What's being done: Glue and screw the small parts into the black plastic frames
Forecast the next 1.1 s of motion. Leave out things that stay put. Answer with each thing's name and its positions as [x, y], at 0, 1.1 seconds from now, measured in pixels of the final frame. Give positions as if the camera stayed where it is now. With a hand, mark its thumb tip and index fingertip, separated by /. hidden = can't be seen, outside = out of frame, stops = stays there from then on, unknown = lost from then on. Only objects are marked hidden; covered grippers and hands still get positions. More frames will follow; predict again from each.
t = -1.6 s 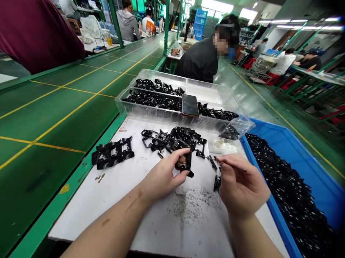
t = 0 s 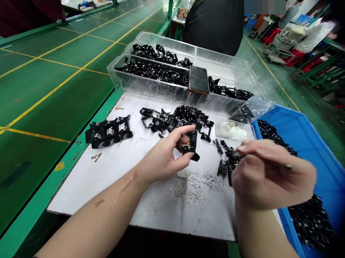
left hand: [191, 153]/[195, 128] [193, 159]/[203, 140]
right hand: [244, 151]/[253, 150] [195, 150]/[195, 148]

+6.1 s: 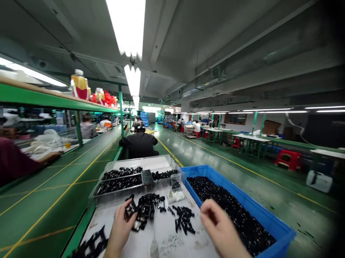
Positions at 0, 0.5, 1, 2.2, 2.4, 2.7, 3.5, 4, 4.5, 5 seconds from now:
black plastic frame: [130, 208] [84, 244] [96, 240] [102, 240] stops
black plastic frame: hidden hidden hidden [141, 237] [142, 238] [140, 229] [145, 214] [152, 211] stops
left hand: [136, 210]/[131, 200] [90, 240]/[87, 232] [100, 245]/[95, 237] [139, 239]/[141, 225] [140, 247]/[142, 224] [136, 237]/[138, 221] [148, 213]/[143, 206] [152, 217]/[147, 207] stops
right hand: [199, 210]/[201, 216] outside outside [179, 224]/[177, 222] [173, 222]/[176, 222] [174, 225]/[175, 226] [161, 207]/[163, 204] [160, 214]/[160, 209] [161, 210]/[158, 206] [160, 213]/[160, 199]

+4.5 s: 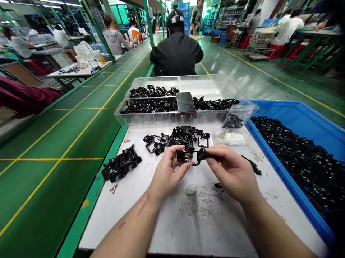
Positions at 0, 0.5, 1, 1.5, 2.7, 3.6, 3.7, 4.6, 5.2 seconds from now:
black plastic frame: [191, 156] [194, 156] [194, 157] [194, 158] [194, 161] [188, 162] [188, 162] [192, 162] [182, 153]
small black plastic strip: [208, 156] [207, 158] [210, 160] [206, 160] [197, 158] [190, 159] [191, 161] [197, 154] hidden
left hand: [191, 164]/[184, 149] [190, 164]/[184, 150] [191, 165]/[186, 150] [193, 166]/[187, 148] [188, 162]/[186, 155] [182, 154]/[177, 146] [183, 154]/[180, 146] [197, 173]/[194, 152] [186, 161]/[181, 142]
right hand: [208, 160]/[205, 153] [206, 162]/[209, 144] [205, 162]/[210, 152] [205, 164]/[207, 161] [201, 163]/[202, 153] [207, 163]/[199, 151] [202, 167]/[192, 157] [193, 162]/[191, 159] [200, 195]/[193, 185]

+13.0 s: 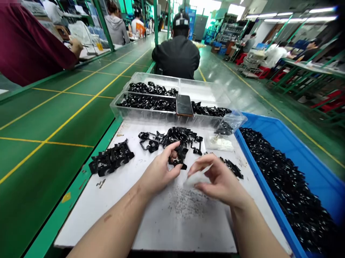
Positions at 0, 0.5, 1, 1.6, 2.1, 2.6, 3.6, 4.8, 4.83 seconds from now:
black plastic frame: [178, 156] [179, 157] [181, 159] [183, 161] [183, 162] [179, 158] [181, 160] [188, 164] [187, 165]
small white glue bottle: [196, 180] [179, 194] stops
thin metal screwdriver: hidden hidden [227, 137] [216, 156] [218, 158] [208, 164] [226, 137] hidden hidden
left hand: [180, 164]/[179, 143] [181, 166]/[182, 144] [184, 169]/[184, 146] [186, 172]/[187, 148] [186, 172]/[187, 147] [185, 167]/[182, 143] [185, 168]/[184, 145] [188, 175]/[193, 155] [189, 175]/[193, 155]
right hand: [195, 184]/[196, 168] [212, 157]/[211, 154] [226, 133]/[228, 133] [210, 156]/[212, 154] [213, 158]/[216, 155] [207, 164]/[209, 163] [234, 134]/[234, 133] [189, 163]/[189, 166] [189, 163]/[189, 166]

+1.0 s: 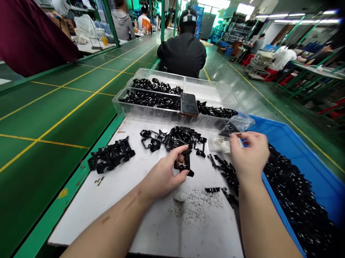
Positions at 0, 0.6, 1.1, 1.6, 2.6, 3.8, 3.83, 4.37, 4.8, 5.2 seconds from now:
black plastic frame: [184, 161] [185, 163] [185, 163] [182, 159] [183, 162] [190, 167] [190, 167] [191, 169] [183, 161] [116, 151]
thin metal screwdriver: [233, 140] [223, 160] [226, 163] [214, 169] [232, 140] hidden hidden hidden hidden hidden
left hand: [186, 171]/[187, 147] [188, 174]/[190, 149] [188, 174]/[190, 148] [187, 170]/[186, 143] [187, 171]/[187, 146] [191, 177]/[197, 157] [191, 178]/[197, 157] [194, 180]/[199, 157] [188, 170]/[188, 146] [123, 157]/[120, 138]
right hand: [233, 136]/[234, 136] [216, 160]/[219, 158] [220, 162]/[224, 159] [213, 168]/[217, 167] [242, 138]/[241, 136] [192, 165]/[192, 168] [192, 165]/[192, 168] [192, 165]/[191, 167] [202, 152]/[201, 145] [208, 152]/[207, 151]

